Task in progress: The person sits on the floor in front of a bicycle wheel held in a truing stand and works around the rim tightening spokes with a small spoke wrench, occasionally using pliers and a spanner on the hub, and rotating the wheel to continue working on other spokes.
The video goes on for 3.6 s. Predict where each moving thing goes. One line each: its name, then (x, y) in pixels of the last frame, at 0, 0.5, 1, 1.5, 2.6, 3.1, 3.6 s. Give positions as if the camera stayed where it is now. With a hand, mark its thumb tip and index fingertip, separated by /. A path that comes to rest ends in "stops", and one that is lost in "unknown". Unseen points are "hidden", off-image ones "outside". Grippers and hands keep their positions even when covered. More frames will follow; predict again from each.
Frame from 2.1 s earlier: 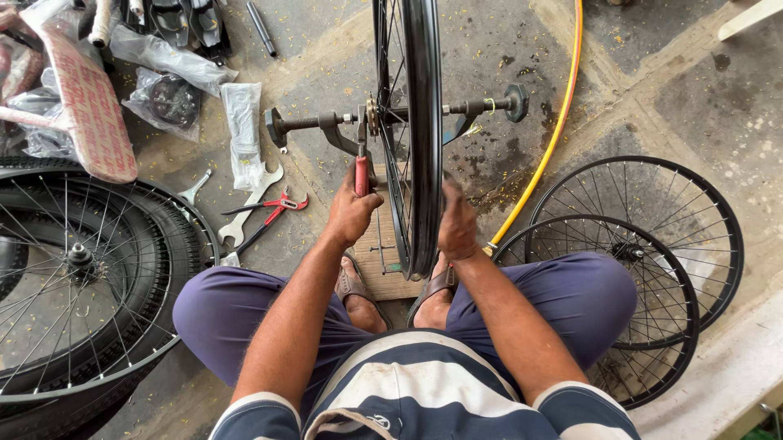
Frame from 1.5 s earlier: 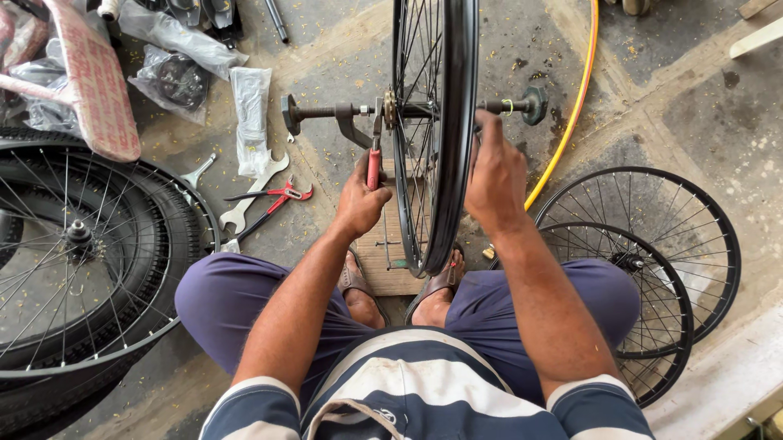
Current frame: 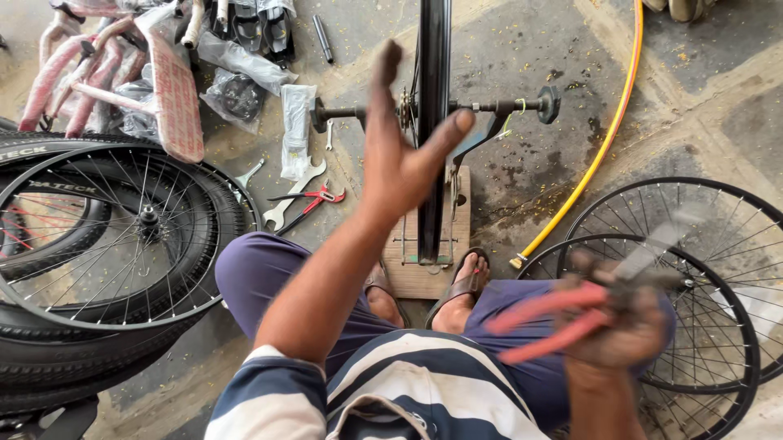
black spoked bicycle wheel with sprocket: (431, 116) (427, 118) (438, 125) (436, 129) (445, 110) (456, 191) (473, 190)
red-handled pliers: (587, 312) (720, 431) (738, 413) (758, 395) hidden hidden hidden
flat steel spanner: (652, 248) outside hidden hidden hidden hidden hidden
left hand: (457, 130)/(400, 65) (412, 273)/(399, 237) (423, 272)/(419, 251) (425, 270)/(420, 258) (406, 243)/(414, 228) (416, 186)/(435, 157) (401, 275)/(397, 267)
right hand: (645, 295)/(602, 286) (725, 393)/(712, 394) (601, 388)/(599, 389) (781, 383)/(766, 385) (581, 340)/(591, 339) outside (483, 221)/(487, 219)

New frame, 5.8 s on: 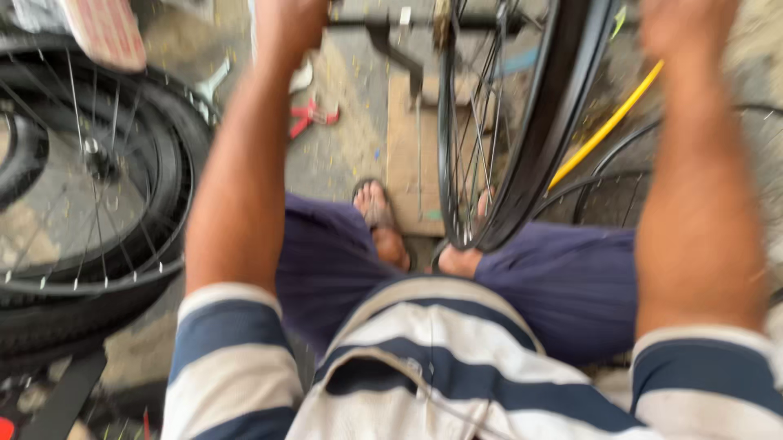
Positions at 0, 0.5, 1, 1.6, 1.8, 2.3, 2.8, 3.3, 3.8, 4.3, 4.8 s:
black spoked bicycle wheel with sprocket: (520, 110) (520, 110) (531, 165) (526, 148) (522, 160) (434, 163) (423, 165) (428, 164) (423, 150) (430, 145) (491, 156)

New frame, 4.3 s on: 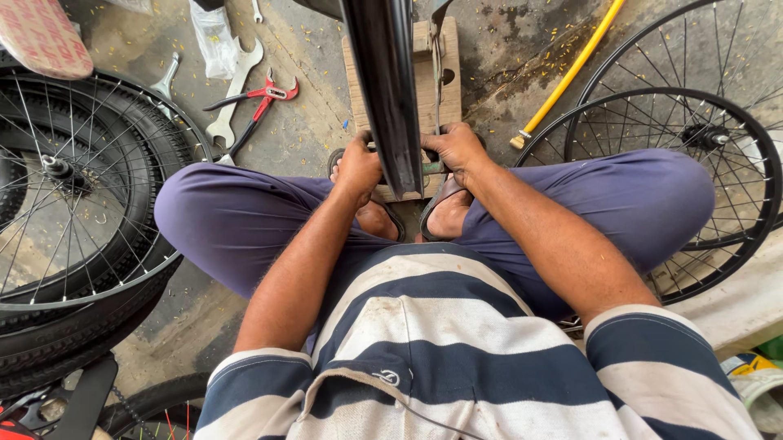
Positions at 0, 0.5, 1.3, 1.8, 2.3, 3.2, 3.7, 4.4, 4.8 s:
black spoked bicycle wheel with sprocket: (385, 86) (464, 69) (575, 15) (586, 13) (579, 7) (481, 85) (361, 100) (343, 98) (359, 99)
left hand: (394, 148)/(385, 133) (385, 96)/(380, 74) (382, 78)/(393, 59) (395, 94)/(400, 81) (396, 101)/(398, 88) (376, 116)/(376, 107) (340, 190)/(347, 166) (373, 202)/(360, 174) (386, 203)/(384, 186)
right hand: (414, 136)/(417, 139) (470, 97)/(474, 101) (462, 107)/(462, 121) (435, 121)/(434, 110) (428, 123)/(421, 106) (437, 134)/(441, 143) (422, 141)/(425, 141) (421, 143)/(427, 144) (432, 130)/(441, 139)

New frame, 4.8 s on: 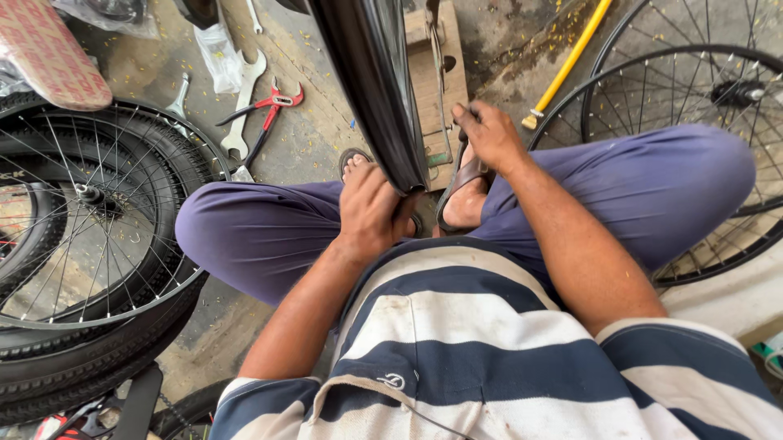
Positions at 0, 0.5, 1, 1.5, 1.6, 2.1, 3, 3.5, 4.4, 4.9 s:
black spoked bicycle wheel with sprocket: (373, 86) (379, 84) (384, 83) (490, 33) outside outside (500, 7) (512, 1) outside outside
small round metal spoke wrench: hidden hidden hidden (500, 102) (490, 104) (486, 92) (457, 117) (458, 115) (440, 140) (424, 135)
left hand: (411, 190)/(408, 171) (417, 188)/(407, 179) (422, 194)/(408, 179) (404, 74)/(400, 59) (417, 64)/(411, 50) (429, 74)/(431, 59) (424, 79)/(423, 66) (448, 114)/(438, 98) (425, 152)/(452, 123) (413, 137)/(443, 117)
right hand: (454, 109)/(464, 119) (455, 120)/(457, 121) (457, 124)/(458, 122) (498, 100)/(499, 85) (492, 98)/(489, 83) (478, 103)/(470, 77) (458, 116)/(452, 97) (454, 129)/(452, 99) (441, 173)/(446, 159) (436, 162)/(443, 151)

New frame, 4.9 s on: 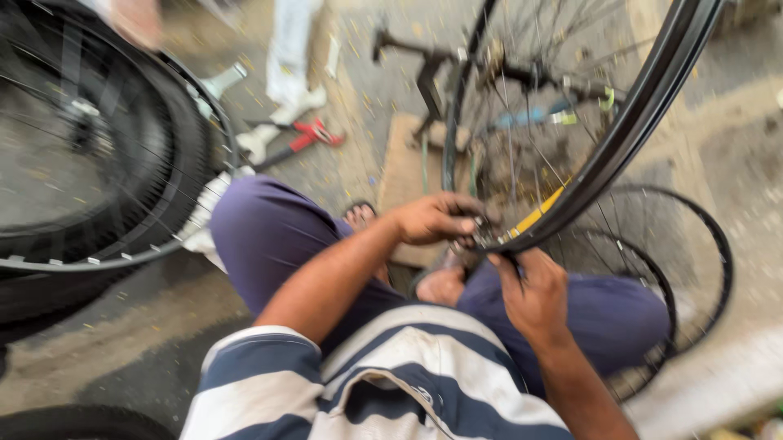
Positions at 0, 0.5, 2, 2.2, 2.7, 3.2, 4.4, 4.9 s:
black spoked bicycle wheel with sprocket: (563, 104) (550, 120) (560, 178) (561, 182) (553, 185) (550, 197) stops
small round metal spoke wrench: (478, 227) (464, 218) (469, 225) (461, 211) (443, 183) (458, 219) (455, 219) (470, 222)
left hand: (473, 226)/(495, 220) (475, 222)/(455, 207) (470, 223)/(462, 203) (469, 211)/(462, 195) (451, 188)/(446, 180) (472, 227)/(460, 210) (454, 216)/(458, 202) (470, 202)/(464, 187)
right hand: (494, 252)/(499, 246) (477, 239)/(481, 220) (469, 251)/(474, 238) (465, 249)/(471, 241) (463, 258)/(472, 246) (481, 269)/(490, 258) (516, 231)/(497, 221) (468, 224)/(472, 207)

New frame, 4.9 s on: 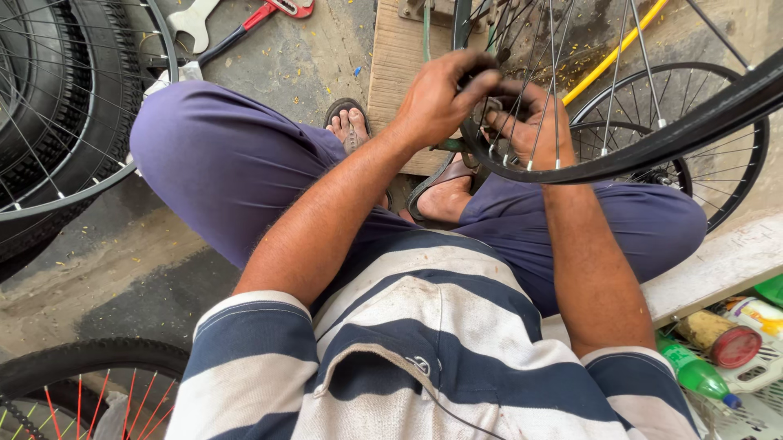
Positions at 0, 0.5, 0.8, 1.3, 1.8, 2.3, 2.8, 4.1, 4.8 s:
black spoked bicycle wheel with sprocket: (606, 73) (606, 74) (607, 78) (643, 16) outside outside outside (634, 19) (624, 67)
small round metal spoke wrench: (489, 112) (486, 120) (499, 126) (500, 140) (503, 133) (499, 124) (484, 116) (481, 117) (477, 108)
left hand: (494, 87)/(487, 66) (495, 88)/(492, 73) (497, 131)/(489, 108) (495, 140)/(511, 125) (502, 135)/(518, 108) (504, 125)/(491, 99) (496, 120)/(474, 91) (495, 124)/(478, 88) (476, 100)/(479, 89)
right hand: (488, 115)/(492, 93) (490, 120)/(490, 104) (496, 142)/(509, 119) (518, 177)/(534, 164) (518, 170)/(528, 158) (507, 165)/(514, 150) (488, 160)/(495, 148) (491, 164)/(499, 155) (507, 183)/(519, 168)

